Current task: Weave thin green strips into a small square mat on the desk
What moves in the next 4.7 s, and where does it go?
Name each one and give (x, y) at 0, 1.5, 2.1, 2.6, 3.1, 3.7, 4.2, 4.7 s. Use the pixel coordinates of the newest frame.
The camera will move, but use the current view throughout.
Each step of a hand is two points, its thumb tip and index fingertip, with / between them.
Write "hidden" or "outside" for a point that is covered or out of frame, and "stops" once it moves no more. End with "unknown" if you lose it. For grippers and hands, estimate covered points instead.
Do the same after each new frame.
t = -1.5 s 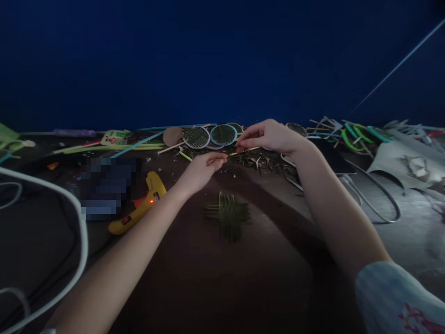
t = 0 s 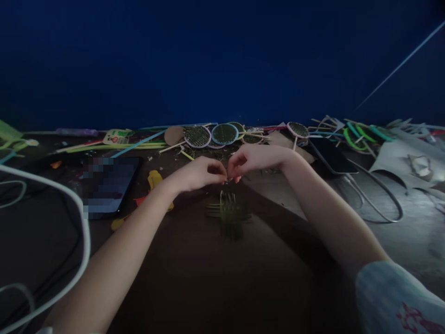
thin green leaf strip: (228, 179) (234, 183) (233, 181) (233, 177) (236, 179) (235, 181) stops
left hand: (225, 179)/(226, 181) (233, 183)/(233, 186) (231, 181)/(233, 185) (230, 179)/(233, 181) (232, 181)/(234, 184) (231, 184)/(236, 186) (230, 184)/(236, 187) (232, 185)/(232, 188)
right hand: (234, 177)/(230, 181) (241, 181)/(239, 187) (243, 179)/(242, 185) (241, 177)/(238, 181) (244, 178)/(243, 182) (245, 179)/(243, 184) (246, 181)/(246, 183) (248, 182)/(247, 184)

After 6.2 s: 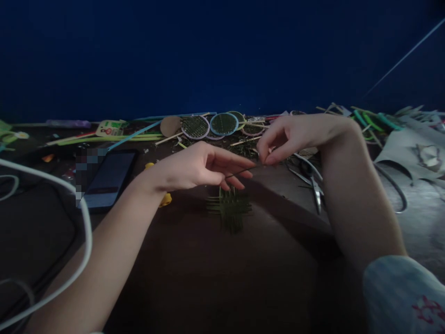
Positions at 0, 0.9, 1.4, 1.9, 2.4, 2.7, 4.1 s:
thin green leaf strip: (243, 171) (250, 176) stops
left hand: (227, 181)/(255, 166) (240, 181)/(246, 185) (245, 176)/(247, 181) (247, 180)/(250, 181) (246, 181)/(252, 180) (242, 180)/(250, 179) (242, 181)/(251, 183)
right hand: (266, 165)/(263, 167) (261, 175)/(260, 178) (259, 176)/(258, 178) (257, 175)/(258, 179) (256, 176)/(260, 179) (258, 176)/(261, 178) (260, 177)/(262, 177)

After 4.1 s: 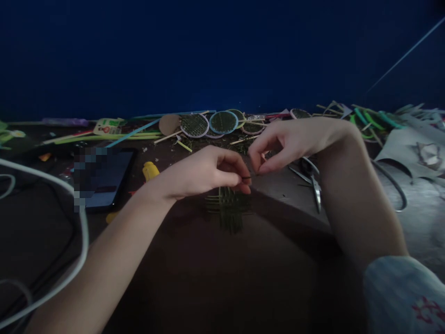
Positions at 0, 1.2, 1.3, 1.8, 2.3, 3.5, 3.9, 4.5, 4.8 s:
thin green leaf strip: (250, 176) (251, 180) (251, 180) (250, 177) (248, 176) (239, 179) (242, 184) (239, 182) (238, 176)
left hand: (240, 180)/(249, 183) (244, 183)/(249, 184) (244, 183)/(249, 184) (241, 182)/(248, 182) (238, 176)/(249, 181) (233, 180)/(235, 185) (235, 186)/(237, 190) (231, 185)/(233, 187) (231, 180)/(233, 184)
right hand: (259, 176)/(260, 177) (257, 178)/(255, 181) (257, 178)/(255, 181) (258, 177)/(254, 179) (260, 174)/(255, 176) (250, 176)/(244, 184) (254, 181)/(246, 192) (252, 173)/(245, 185) (249, 175)/(246, 182)

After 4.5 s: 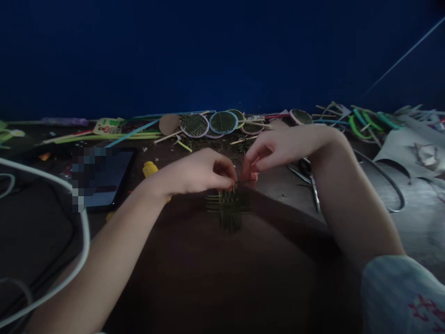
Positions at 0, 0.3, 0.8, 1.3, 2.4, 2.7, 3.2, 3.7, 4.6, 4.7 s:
thin green leaf strip: (238, 182) (237, 176) (237, 170) (239, 170) stops
left hand: (230, 185)/(233, 187) (231, 180)/(232, 184) (231, 175)/(231, 178) (230, 176)/(231, 179) (229, 175)/(233, 179) (228, 175)/(231, 180) (229, 174)/(230, 178) (230, 174)/(236, 177) (239, 170)/(240, 173) (239, 170)/(239, 173)
right hand: (251, 173)/(244, 185) (248, 175)/(245, 182) (250, 168)/(247, 175) (252, 166)/(251, 172) (246, 169)/(248, 172) (251, 167)/(253, 171) (251, 162)/(248, 167) (246, 172)/(243, 176) (247, 169)/(249, 174) (246, 168)/(249, 173)

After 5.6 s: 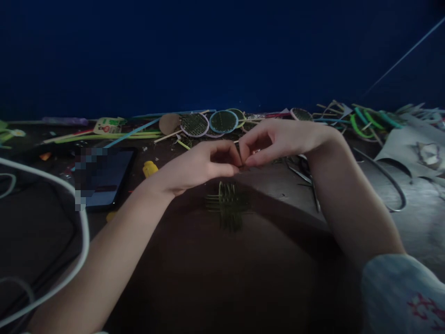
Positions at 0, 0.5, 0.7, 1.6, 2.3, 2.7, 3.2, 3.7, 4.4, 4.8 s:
left hand: (238, 171)/(237, 171) (235, 171)/(242, 170) (232, 172)/(242, 171) (238, 173)/(241, 174) (236, 170)/(238, 172) (235, 173)/(243, 173) (237, 176)/(247, 175) (239, 174)/(248, 172) (232, 171)/(232, 174) (231, 174)/(230, 176)
right hand: (245, 166)/(252, 168) (250, 166)/(254, 169) (249, 166)/(253, 169) (250, 170)/(255, 172) (245, 167)/(251, 171) (251, 169)/(256, 172) (254, 171)/(258, 174) (256, 170)/(258, 172) (243, 170)/(242, 173) (246, 170)/(247, 174)

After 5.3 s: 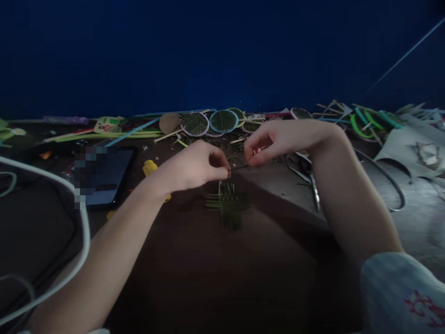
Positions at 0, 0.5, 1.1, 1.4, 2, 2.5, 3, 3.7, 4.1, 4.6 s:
thin green leaf strip: (238, 167) (240, 166) (241, 170) (242, 171) (242, 172) (240, 167) (237, 157) (230, 181) stops
left hand: (225, 174)/(227, 176) (229, 162)/(232, 164) (236, 173)/(239, 172) (235, 174)/(242, 172) (235, 177)/(241, 173) (237, 172)/(237, 175) (232, 162)/(233, 162) (221, 186)/(225, 184) (215, 187)/(212, 178) (223, 190)/(219, 181)
right hand: (251, 167)/(254, 170) (252, 166)/(255, 169) (247, 170)/(251, 172) (250, 171)/(251, 172) (252, 171)/(254, 172) (246, 169)/(251, 169) (242, 159)/(248, 161) (239, 180)/(238, 182) (240, 177)/(240, 178) (238, 169)/(236, 171)

